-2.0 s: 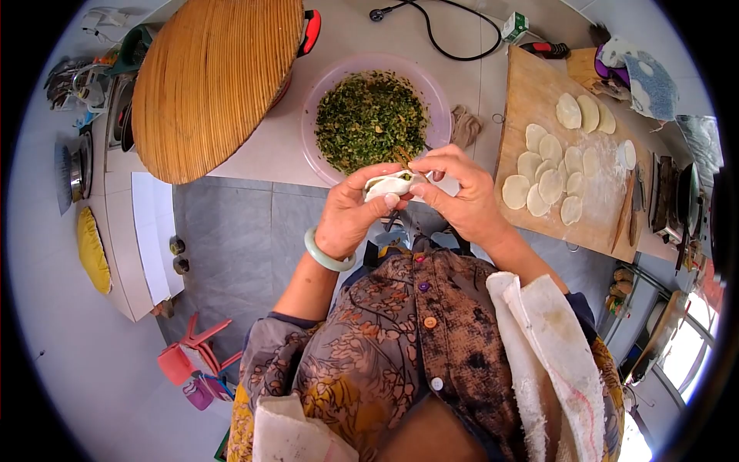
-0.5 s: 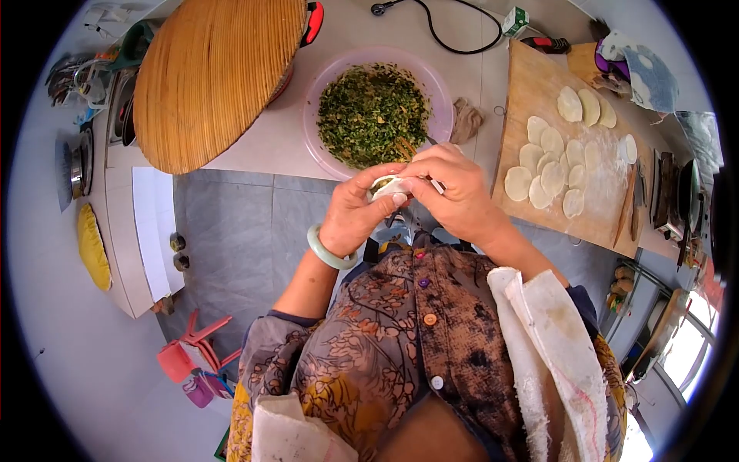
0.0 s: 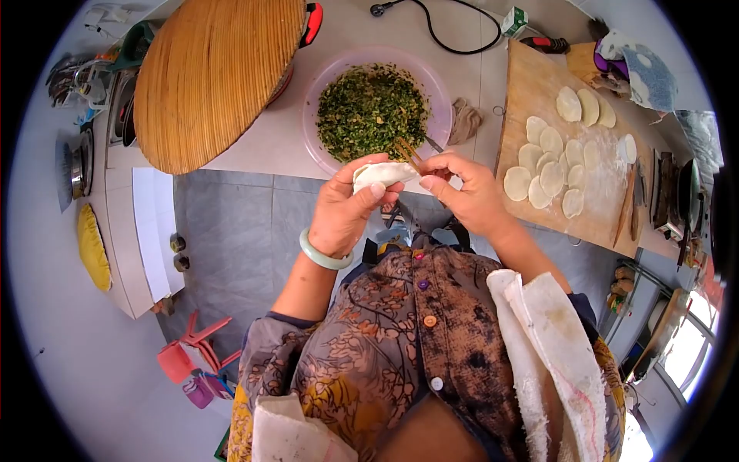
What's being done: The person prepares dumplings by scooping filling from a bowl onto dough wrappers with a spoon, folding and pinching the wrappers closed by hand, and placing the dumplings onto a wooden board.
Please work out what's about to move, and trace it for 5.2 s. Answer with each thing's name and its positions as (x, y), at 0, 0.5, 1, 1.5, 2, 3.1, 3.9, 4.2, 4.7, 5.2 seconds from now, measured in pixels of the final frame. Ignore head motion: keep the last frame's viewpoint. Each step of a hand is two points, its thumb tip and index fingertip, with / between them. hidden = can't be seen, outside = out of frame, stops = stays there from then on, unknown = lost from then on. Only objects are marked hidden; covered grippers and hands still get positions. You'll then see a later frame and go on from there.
white filled dumpling: (385, 174) (386, 169) (380, 158) (381, 154) (385, 163) (391, 178) (392, 185) (389, 188) (388, 191) (388, 197)
left hand: (380, 185)/(383, 156) (387, 180)/(389, 152) (383, 167)/(385, 142) (383, 165)/(387, 140) (390, 171)/(393, 146) (401, 188)/(402, 164) (402, 195)/(404, 169) (405, 197)/(406, 170) (402, 197)/(405, 154) (406, 203)/(401, 150)
right hand: (428, 183)/(425, 169) (420, 170)/(419, 162) (415, 156)/(416, 149) (414, 156)/(409, 142) (418, 161)/(412, 149) (416, 175)/(416, 164) (410, 180)/(410, 173) (409, 183)/(409, 176) (407, 187)/(410, 184) (404, 193)/(405, 188)

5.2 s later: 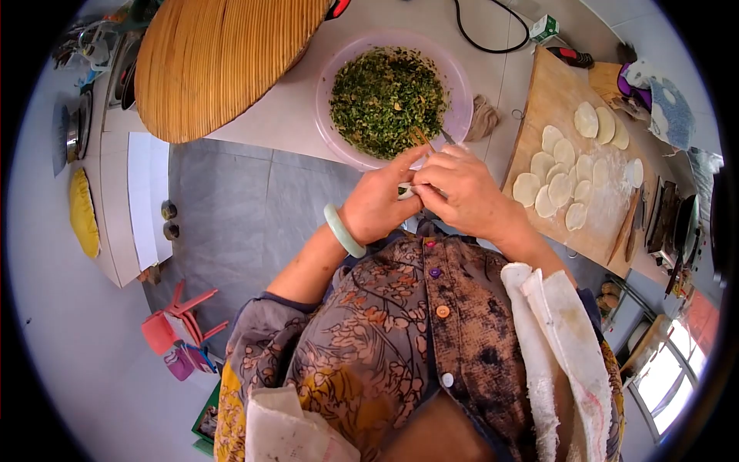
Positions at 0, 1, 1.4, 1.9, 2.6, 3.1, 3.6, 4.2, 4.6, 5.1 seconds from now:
white filled dumpling: (405, 191) (407, 181) (410, 185) (410, 190) (407, 198) (411, 199) (412, 206) (409, 209) (409, 209) (408, 199)
left hand: (422, 198)/(423, 143) (422, 199)/(427, 171) (424, 199)/(431, 182) (420, 200)/(428, 184) (418, 206)/(423, 193) (419, 215)/(427, 195) (422, 223)/(428, 199) (414, 220)/(418, 194) (409, 216)/(415, 188) (411, 208)/(413, 182)

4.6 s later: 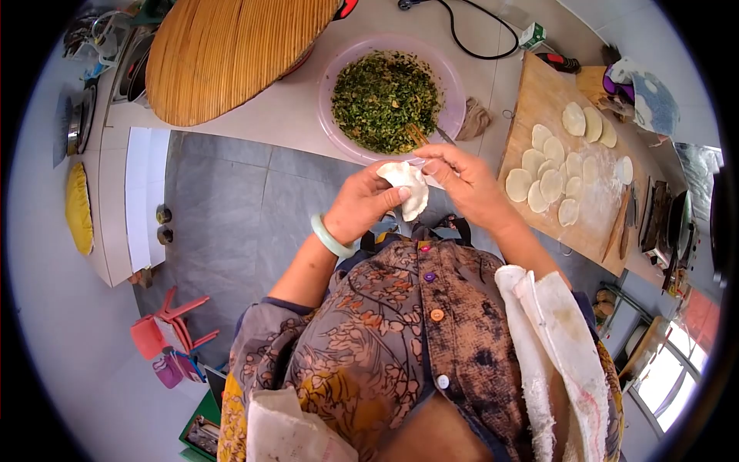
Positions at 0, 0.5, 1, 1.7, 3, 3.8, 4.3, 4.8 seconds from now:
white filled dumpling: (408, 185) (406, 178) (400, 163) (401, 146) (403, 159) (394, 160) (393, 162) (392, 141)
left hand: (408, 191)/(413, 168) (410, 185)/(412, 163) (405, 168)/(406, 147) (405, 149)/(405, 131) (404, 159)/(408, 148) (396, 167)/(398, 149) (396, 171)/(390, 144) (398, 150)/(384, 115)
right hand: (425, 166)/(423, 166) (421, 169)/(421, 170) (423, 162)/(421, 161) (426, 148)/(426, 148) (431, 165)/(432, 165) (426, 172)/(426, 165) (402, 179)/(397, 135) (390, 153)/(386, 130)

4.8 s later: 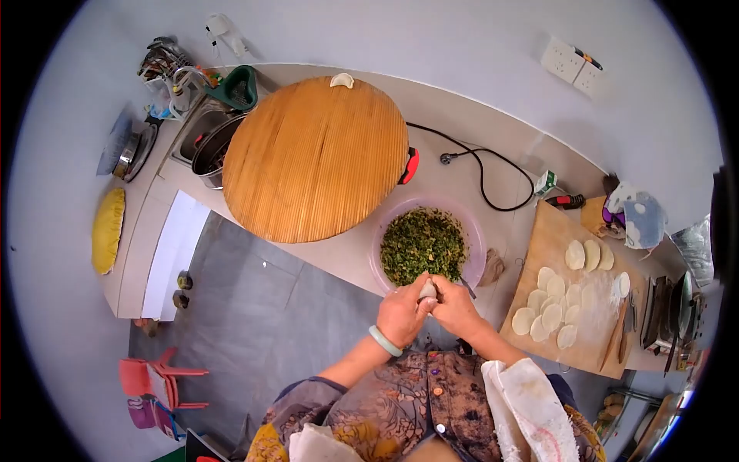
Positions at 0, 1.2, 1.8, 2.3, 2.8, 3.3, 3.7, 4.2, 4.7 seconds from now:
white filled dumpling: (427, 291) (333, 90) (336, 89) (336, 89) (336, 89) (336, 89) (336, 89) (336, 89) hidden
round dough wrapper: (567, 336) (567, 336) (567, 336) (567, 336) (562, 334) (557, 335) (557, 338) (533, 345) (450, 351)
left hand: (432, 300)/(426, 273) (286, 336)/(272, 324) (306, 328)/(297, 314) (355, 308)/(357, 303) (476, 311)/(475, 314) (501, 339)/(503, 339) (523, 342)/(520, 344) (532, 314)/(548, 324) (446, 345)/(457, 334)
right hand: (425, 300)/(424, 282) (337, 92)/(338, 84) (348, 91)/(355, 80) (562, 241)/(563, 239) (566, 337)/(574, 333) (563, 334)/(569, 334) (564, 339)/(566, 337) (547, 341)/(544, 336) (475, 304)/(473, 288)

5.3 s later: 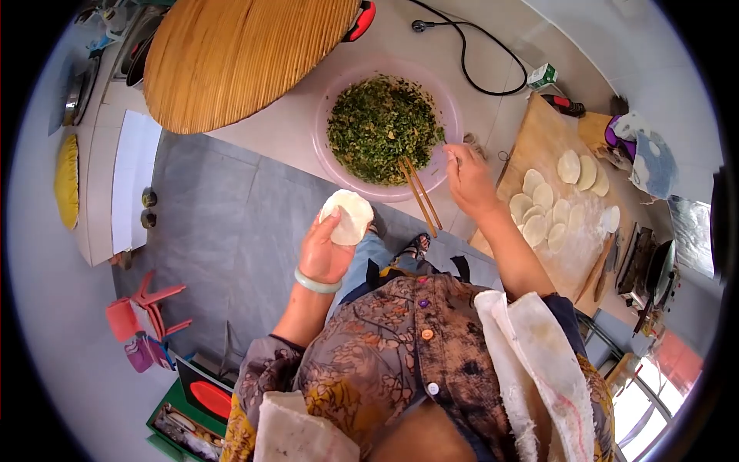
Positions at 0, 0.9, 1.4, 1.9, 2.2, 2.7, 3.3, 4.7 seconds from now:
round dough wrapper: (346, 217) (337, 168) (378, 151) (361, 154) (353, 157) (374, 143) (383, 130) (367, 148)
metal spoon: (442, 143) (440, 139) (409, 173) (440, 151) (437, 146) (435, 141) (419, 147) (414, 147)
left hand: (334, 212)/(347, 195) (326, 163)/(336, 149) (343, 130)/(381, 127) (325, 137)/(362, 131) (317, 141)/(351, 133) (340, 124)/(378, 122) (343, 112)/(389, 109) (327, 130)/(370, 125)
right hand: (451, 155)/(448, 147) (476, 143)/(463, 139) (426, 200)/(417, 186) (452, 147)/(442, 145) (462, 147)/(451, 144) (469, 150)/(454, 141) (441, 178)/(435, 158) (453, 152)/(437, 146)

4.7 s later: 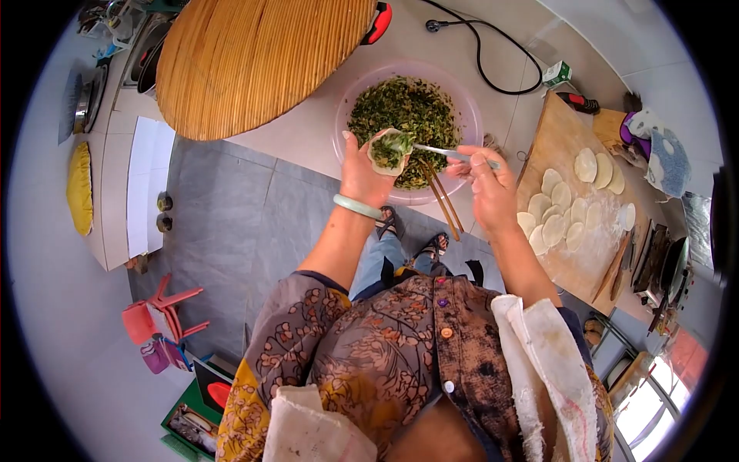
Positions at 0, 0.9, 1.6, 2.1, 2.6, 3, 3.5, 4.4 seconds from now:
round dough wrapper: (389, 151) (374, 150) (373, 154) (378, 156) (389, 159) (385, 159) (377, 156) (387, 164)
metal spoon: (436, 150) (432, 163) (437, 161) (440, 155) (437, 156) (430, 157) (417, 164) (415, 176)
left hand: (348, 134)/(392, 129) (331, 140)/(372, 126) (329, 142)/(371, 128) (334, 140)/(377, 130) (345, 136)/(394, 134) (344, 137)/(389, 133) (334, 138)/(380, 132) (345, 134)/(393, 138)
right hand: (477, 156)/(460, 149) (470, 178)/(456, 170) (468, 184)/(458, 173) (472, 177)/(461, 164) (481, 161)/(468, 157) (474, 166)/(460, 161) (457, 180)/(442, 172) (444, 195)/(433, 186)

